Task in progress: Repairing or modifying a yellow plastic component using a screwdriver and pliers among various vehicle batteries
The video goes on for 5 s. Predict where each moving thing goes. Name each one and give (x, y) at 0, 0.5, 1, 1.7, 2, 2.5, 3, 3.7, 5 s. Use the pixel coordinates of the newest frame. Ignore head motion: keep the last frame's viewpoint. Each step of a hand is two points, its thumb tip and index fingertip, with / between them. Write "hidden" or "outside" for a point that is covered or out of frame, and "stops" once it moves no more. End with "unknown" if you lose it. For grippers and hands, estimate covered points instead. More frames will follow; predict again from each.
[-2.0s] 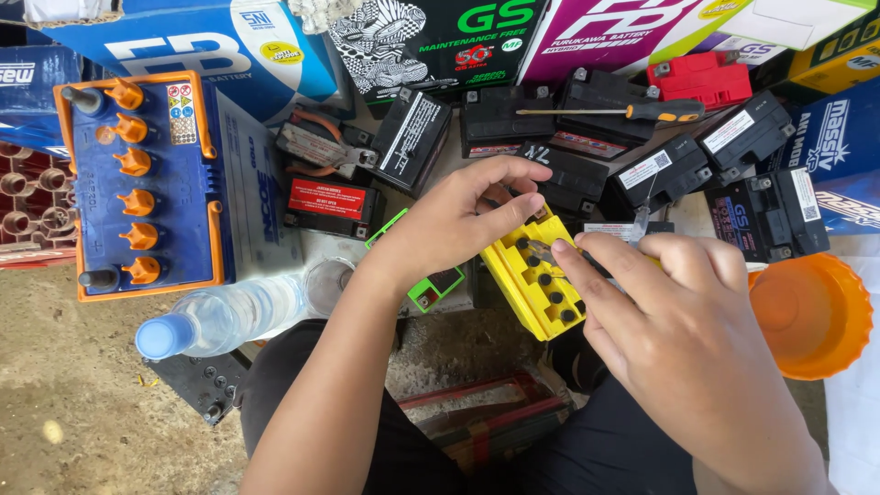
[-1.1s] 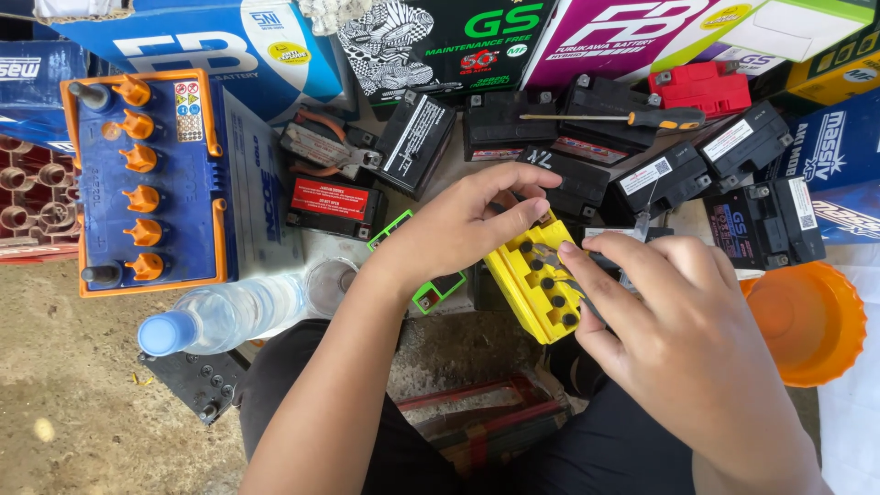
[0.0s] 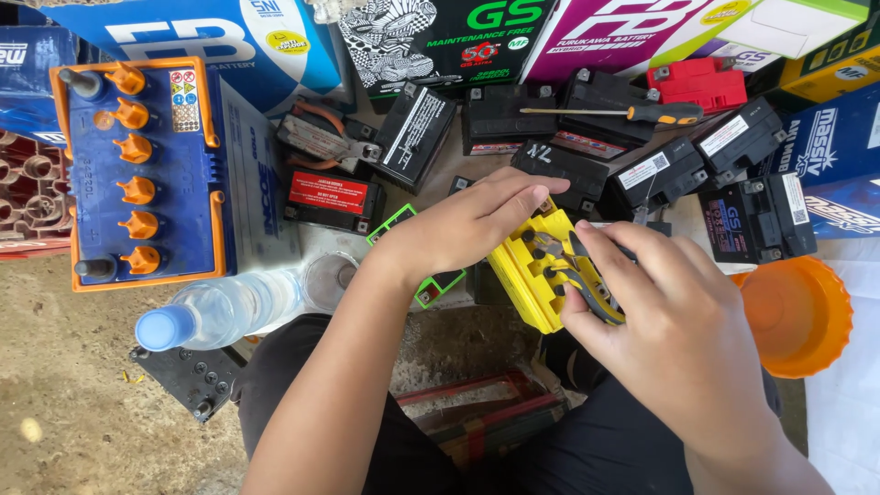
yellow and black pliers: (575, 271) (578, 270) (577, 270) (575, 269) (576, 272) (577, 272) (588, 270) (579, 261) (587, 227)
small black rubber cap: (528, 235) (528, 235) (528, 235) (528, 235) (528, 235) (528, 235) (528, 235) (527, 233) (537, 205)
left hand: (538, 193)/(568, 185) (538, 197)/(568, 187) (540, 196)/(566, 184) (540, 198)/(566, 187) (542, 195)/(568, 187) (544, 196)/(568, 188) (544, 199)/(569, 188) (544, 200)/(566, 191) (532, 220)/(544, 211)
right hand: (584, 280)/(582, 233) (581, 283)/(584, 237) (585, 281)/(578, 235) (586, 283)/(578, 237) (584, 283)/(583, 237) (586, 281)/(583, 238) (583, 270)/(585, 244) (573, 275)/(574, 224) (589, 251)/(592, 202)

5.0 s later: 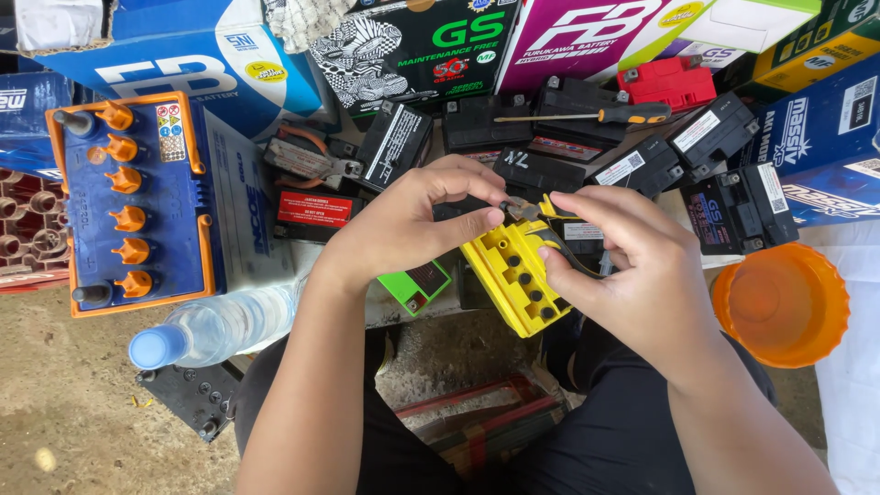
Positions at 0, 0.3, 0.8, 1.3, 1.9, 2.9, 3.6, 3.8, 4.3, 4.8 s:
yellow and black pliers: (550, 224) (548, 224) (550, 221) (548, 224) (546, 232) (552, 246) (553, 205) (559, 208) (571, 216) (561, 230)
small black rubber cap: (503, 206) (504, 205) (387, 145) (377, 163) (380, 168) hidden hidden hidden hidden hidden
left hand: (497, 220)/(509, 211) (499, 218)/(510, 208) (386, 153)/(387, 139) (377, 172)/(374, 155) (380, 179)/(380, 156) (527, 234)/(543, 189) (506, 212)/(516, 180) (513, 216)/(522, 168) (496, 182)/(506, 152) (512, 187)/(527, 184)
right hand: (555, 247)/(553, 200) (552, 244)/(552, 198) (556, 241)/(557, 195) (555, 244)/(557, 199) (548, 252)/(547, 206) (546, 255)/(544, 199) (542, 244)/(656, 124) (542, 233)/(612, 116) (621, 180)/(582, 139) (604, 200)/(554, 170)

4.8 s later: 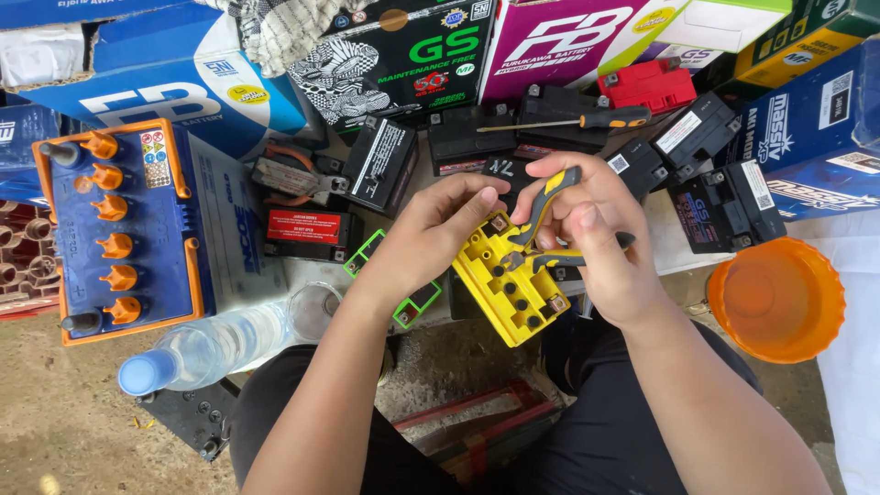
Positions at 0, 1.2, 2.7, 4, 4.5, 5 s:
yellow and black pliers: (542, 237) (537, 256) (552, 281) (549, 268) (544, 290) (547, 267)
right hand: (580, 206)/(534, 177) (563, 265)/(545, 206) (550, 321)/(573, 250) (539, 294)/(586, 229) (523, 336)/(562, 269) (541, 281)/(585, 229)

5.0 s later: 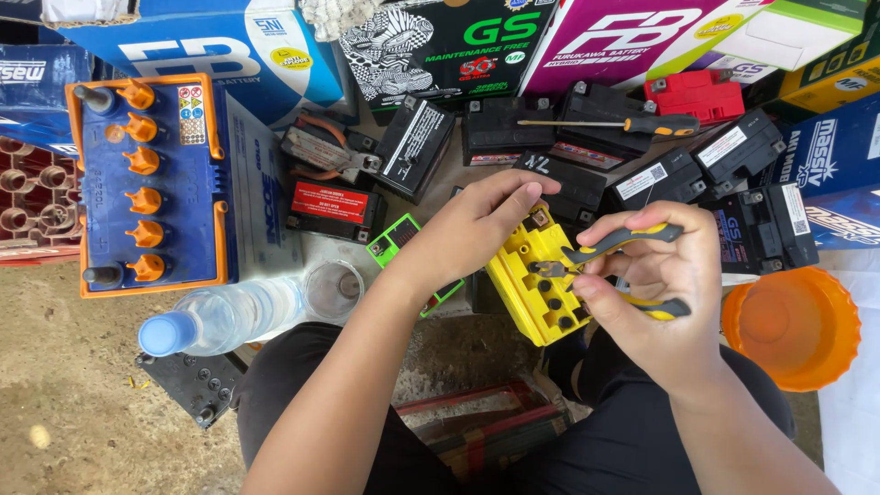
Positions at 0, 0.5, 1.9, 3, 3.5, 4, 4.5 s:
yellow and black pliers: (588, 268) (581, 293) (574, 302) (580, 300) (562, 315) (588, 278) (602, 262)
left hand: (536, 187)/(559, 190) (537, 187)/(560, 190) (530, 185)/(558, 194) (535, 192)/(560, 196) (532, 190)/(556, 194) (532, 189)/(558, 198) (541, 227)/(566, 203)
right hand: (580, 281)/(636, 233) (555, 352)/(608, 279) (537, 349)/(599, 304) (549, 347)/(627, 288) (507, 358)/(595, 321) (576, 280)/(653, 254) (614, 254)/(669, 224)

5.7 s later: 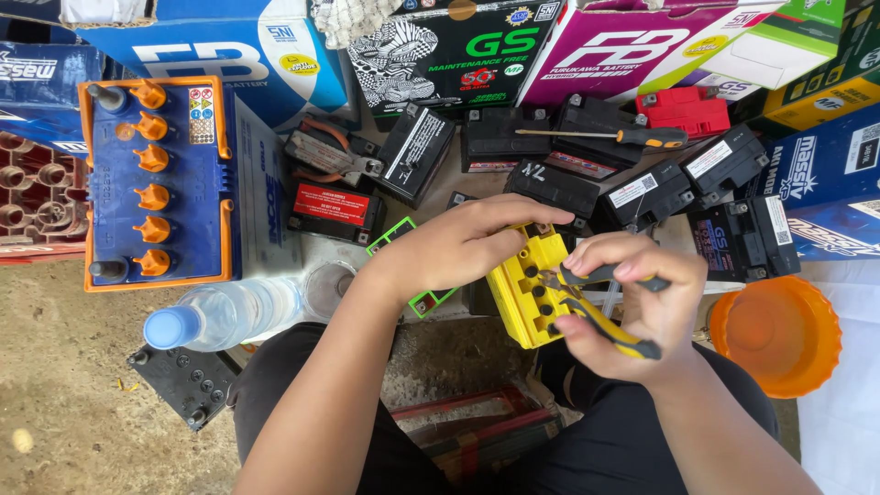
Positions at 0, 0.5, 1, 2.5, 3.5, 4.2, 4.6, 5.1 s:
yellow and black pliers: (586, 297) (577, 311) (573, 316) (579, 282) (571, 288) (564, 289) (572, 289) (573, 286)
small black rubber cap: (531, 272) (531, 272) (531, 272) (531, 272) (526, 262) (523, 259) stops
left hand: (517, 237)/(569, 223) (514, 230)/(567, 222) (509, 225)/(559, 218) (513, 226)/(565, 218) (514, 228)/(564, 217) (517, 227)/(565, 216) (514, 229)/(554, 217) (511, 268)/(538, 247)
right hand: (565, 320)/(633, 275) (541, 339)/(627, 315) (532, 349)/(624, 329) (563, 308)/(640, 265) (542, 321)/(628, 282) (527, 319)/(615, 289) (537, 314)/(630, 293) (550, 310)/(638, 289)

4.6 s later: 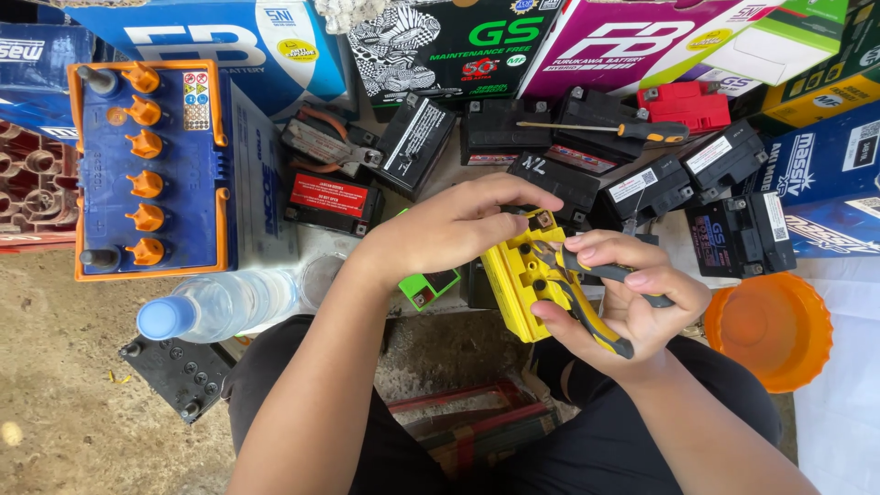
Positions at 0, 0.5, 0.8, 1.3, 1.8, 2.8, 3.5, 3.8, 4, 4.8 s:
yellow and black pliers: (577, 282) (579, 279) (581, 278) (589, 277) (584, 276) (591, 281) (590, 289) (589, 296) (596, 301) (582, 321)
small black rubber cap: (527, 249) (526, 248) (528, 244) (456, 147) (395, 152) (396, 160) hidden hidden hidden hidden
left hand: (520, 221)/(559, 210) (515, 261)/(543, 239) (518, 250)/(541, 246) (456, 155)/(457, 144) (390, 158)/(398, 144) (389, 167)/(396, 153) (380, 138)/(394, 113) (503, 160)/(510, 146) (541, 198)/(550, 180) (546, 197)/(564, 200)
right hand: (541, 307)/(637, 286) (554, 303)/(645, 282) (561, 304)/(648, 280) (569, 297)/(656, 275) (562, 298)/(647, 274) (564, 304)/(650, 276) (576, 315)/(653, 282) (601, 348)/(652, 285) (653, 371)/(659, 282) (583, 412)/(620, 329)

